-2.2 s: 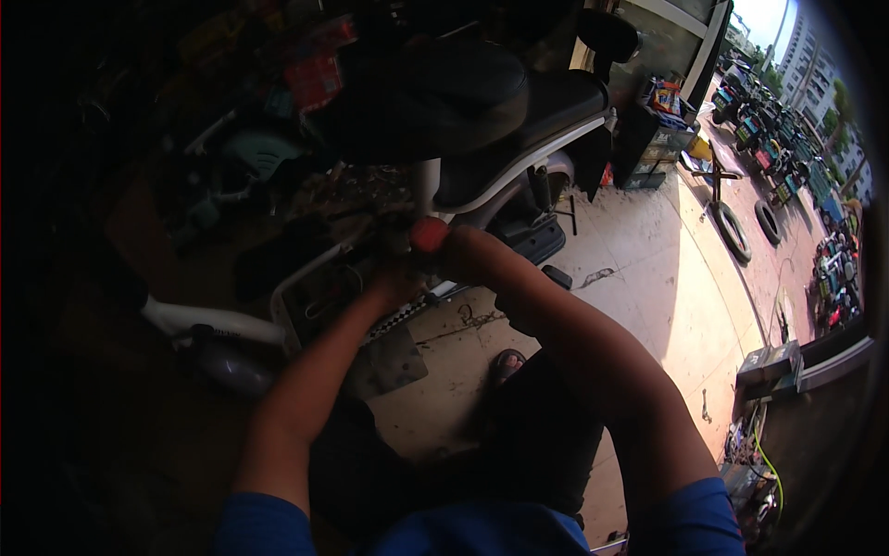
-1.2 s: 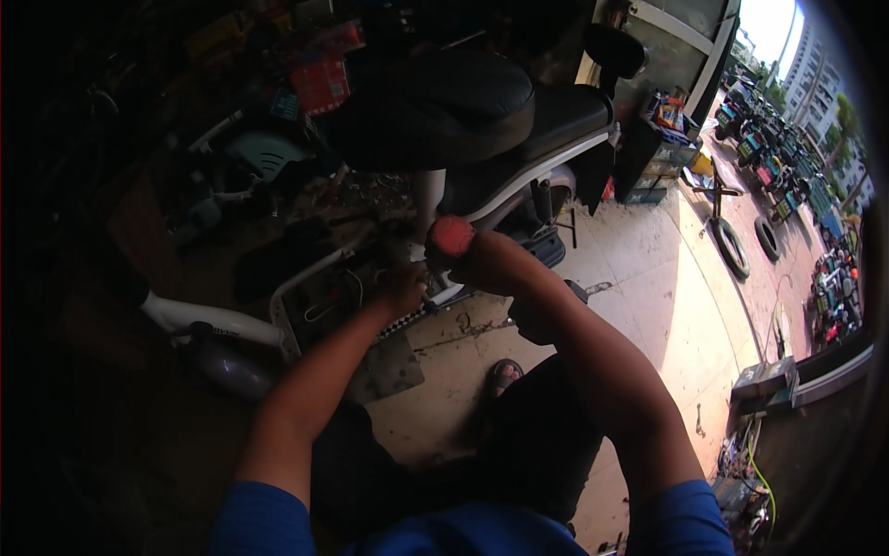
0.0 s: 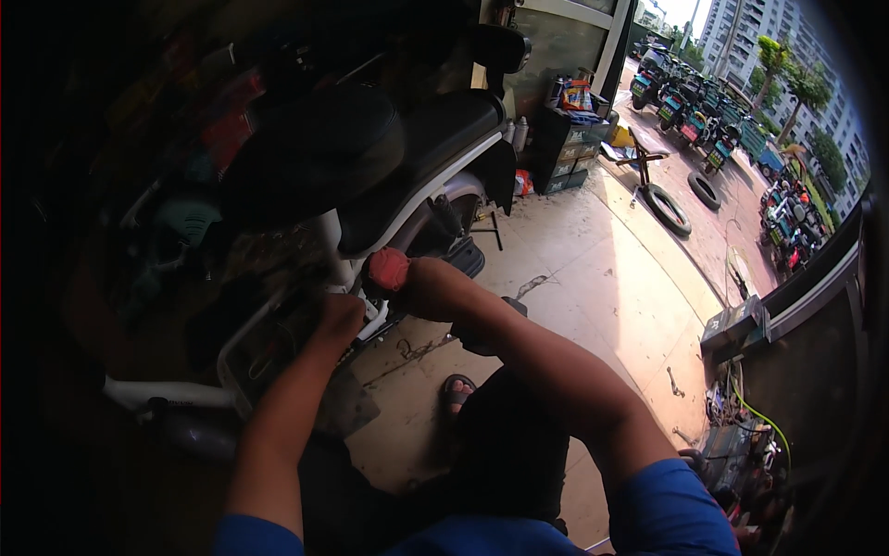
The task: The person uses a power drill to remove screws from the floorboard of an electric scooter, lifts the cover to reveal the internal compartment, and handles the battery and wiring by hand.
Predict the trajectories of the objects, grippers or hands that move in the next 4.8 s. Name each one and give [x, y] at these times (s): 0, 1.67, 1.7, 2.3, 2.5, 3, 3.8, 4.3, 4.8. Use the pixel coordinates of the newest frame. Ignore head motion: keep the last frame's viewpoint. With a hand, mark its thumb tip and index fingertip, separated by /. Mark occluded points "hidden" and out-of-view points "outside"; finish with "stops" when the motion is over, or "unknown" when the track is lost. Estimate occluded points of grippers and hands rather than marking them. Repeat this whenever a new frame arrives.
cordless drill with red back cap: [388, 272] [381, 271] [378, 272] [388, 272] [381, 273] [387, 273] [389, 270] [380, 289] [339, 307]
left hand: [361, 308]/[351, 314] [347, 312]/[345, 308] [346, 313]/[344, 308] [353, 314]/[352, 312] [347, 313]/[346, 313] [348, 313]/[350, 311] [361, 307]/[358, 308] [329, 314]/[331, 303] [334, 344]/[334, 340]
right hand: [399, 298]/[405, 289] [399, 294]/[403, 281] [397, 294]/[401, 281] [400, 294]/[403, 283] [397, 294]/[402, 283] [398, 297]/[405, 285] [400, 295]/[401, 283] [383, 313]/[393, 301] [361, 326]/[370, 321]

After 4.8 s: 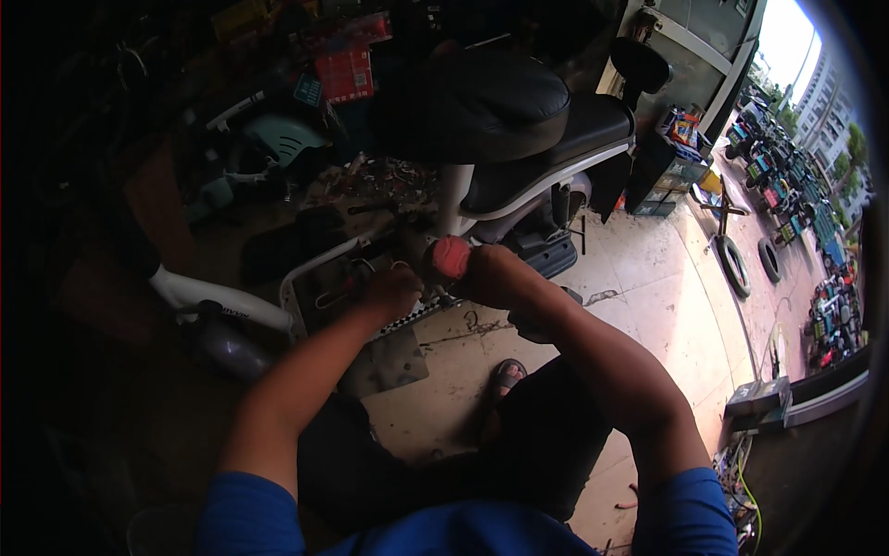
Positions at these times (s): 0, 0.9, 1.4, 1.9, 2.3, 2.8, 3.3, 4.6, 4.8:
cordless drill with red back cap: [449, 260] [467, 258] [484, 253] [482, 259] [474, 259] [468, 260] [461, 257] [450, 273] [446, 261]
left hand: [419, 296]/[420, 291] [431, 300]/[425, 297] [433, 296]/[428, 293] [434, 285]/[433, 290] [425, 293]/[423, 291] [426, 302]/[423, 300] [430, 291]/[423, 289] [420, 294]/[426, 293] [420, 295]/[425, 293]
right hand: [467, 284]/[475, 282] [460, 278]/[464, 261] [469, 279]/[472, 262] [476, 281]/[479, 267] [472, 283]/[476, 266] [466, 284]/[470, 270] [464, 279]/[470, 270] [456, 295]/[469, 289] [451, 287]/[464, 282]

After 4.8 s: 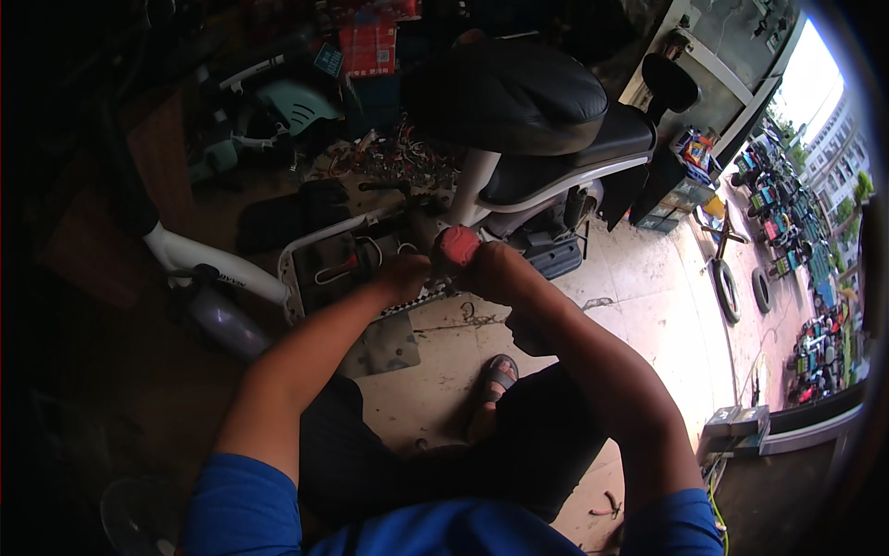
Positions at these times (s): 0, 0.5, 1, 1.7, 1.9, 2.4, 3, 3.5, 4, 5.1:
cordless drill with red back cap: [457, 249] [441, 241] [438, 239] [440, 244] [444, 245] [466, 234] [467, 241] [443, 258] [425, 268] [398, 249]
left hand: [422, 280]/[428, 279] [424, 275]/[432, 276] [423, 277]/[433, 275] [429, 283]/[434, 270] [430, 283]/[434, 266] [421, 271]/[416, 262] [364, 251]/[368, 252] [387, 269]/[407, 263] [400, 290]/[412, 285] [409, 271]/[414, 252]
right hand: [459, 276]/[472, 272] [450, 275]/[453, 267] [451, 275]/[452, 263] [454, 277]/[456, 268] [459, 279]/[462, 271] [457, 269]/[472, 258] [456, 271]/[463, 268] [439, 285]/[446, 272] [432, 296]/[442, 285] [430, 281]/[434, 272]

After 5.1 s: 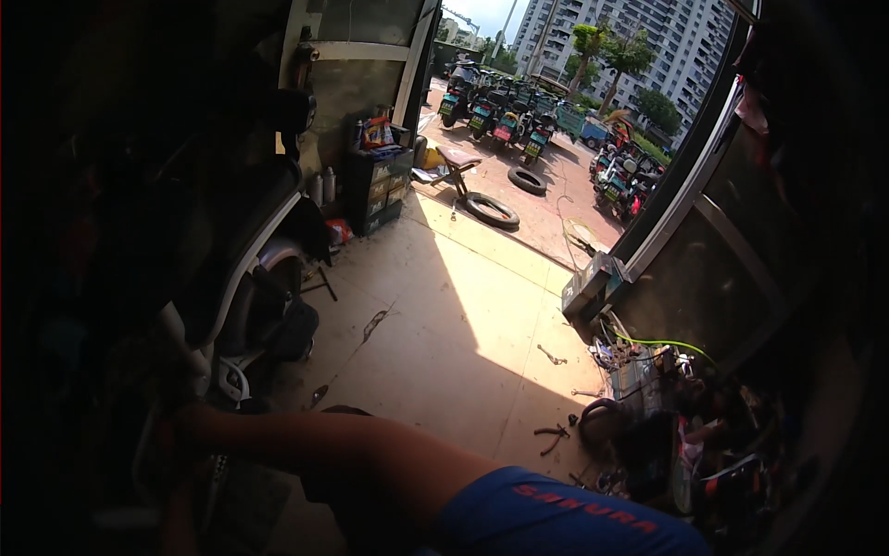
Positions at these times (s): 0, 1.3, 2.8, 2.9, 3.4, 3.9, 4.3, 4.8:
cordless drill with red back cap: [169, 431] [177, 414] [192, 397] [193, 394] [203, 392] [196, 406] [189, 416] [175, 409]
short white battery wire with red caps: hidden hidden [196, 426] [192, 424] [247, 519] hidden hidden hidden
left hand: [209, 431]/[201, 413] [202, 444]/[203, 442] [217, 449]/[209, 443] [212, 446]/[206, 441] [251, 545]/[252, 541] [249, 509]/[243, 508] [251, 505]/[242, 502] [218, 519]/[219, 515]
right hand: [204, 438]/[204, 427] [198, 437]/[205, 427] [210, 419]/[215, 407] [209, 416]/[216, 404] [213, 415]/[215, 404] [205, 434]/[200, 413] [197, 441]/[193, 421] [187, 437]/[188, 418]

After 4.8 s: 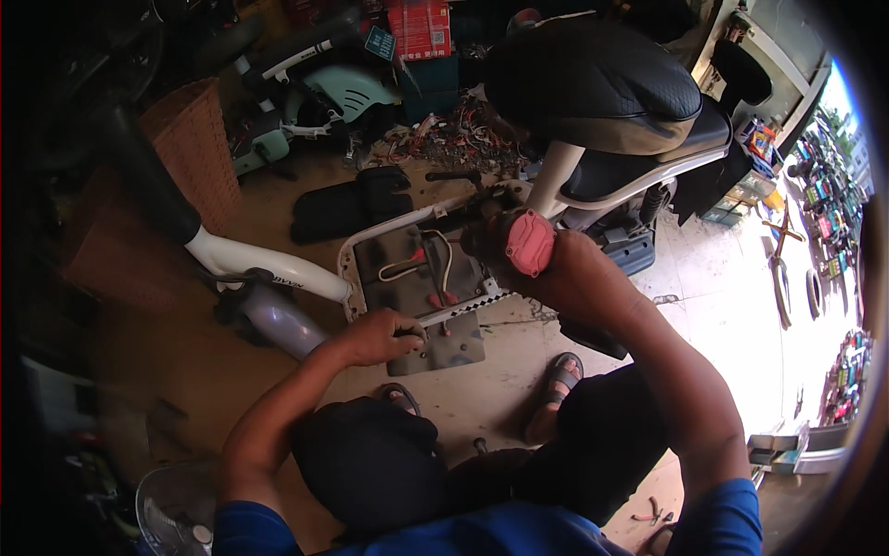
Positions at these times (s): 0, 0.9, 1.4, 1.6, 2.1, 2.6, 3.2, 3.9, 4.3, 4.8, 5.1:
cordless drill with red back cap: [522, 243] [549, 245] [510, 234] [500, 233] [504, 236] [545, 247] [561, 243] [521, 233] stops
left hand: [419, 346]/[420, 342] [441, 300]/[445, 297] [431, 297]/[436, 294] [431, 295]/[434, 293] [435, 288]/[435, 289] [435, 294]/[437, 294] [444, 296]/[443, 290] [428, 293]/[431, 292] [429, 291]/[427, 292] [447, 289]/[449, 289] [431, 279]/[429, 276]
right hand: [515, 280]/[525, 261] [544, 278]/[553, 263] [521, 269]/[526, 254] [520, 263]/[524, 254] [523, 260]/[521, 248] [563, 263]/[544, 252] [559, 265]/[562, 260] [523, 260]/[527, 254] [524, 263]/[526, 255] stops

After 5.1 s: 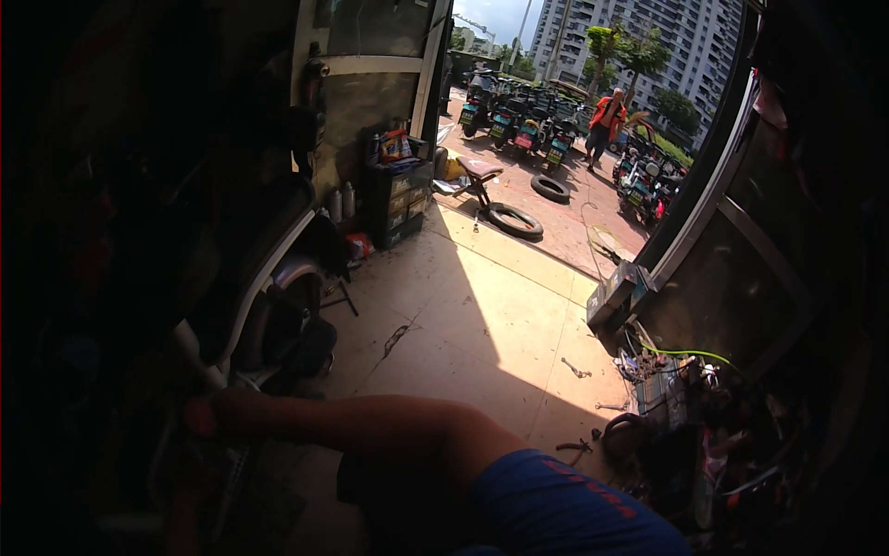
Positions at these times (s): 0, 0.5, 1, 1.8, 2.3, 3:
cordless drill with red back cap: [201, 417] [202, 426] [213, 437] [202, 460] [200, 458] [185, 468]
right hand: [219, 432]/[218, 423] [224, 431]/[221, 420] [231, 447]/[226, 436] [225, 469]/[228, 463] [224, 473]/[225, 461] [213, 478]/[206, 469]

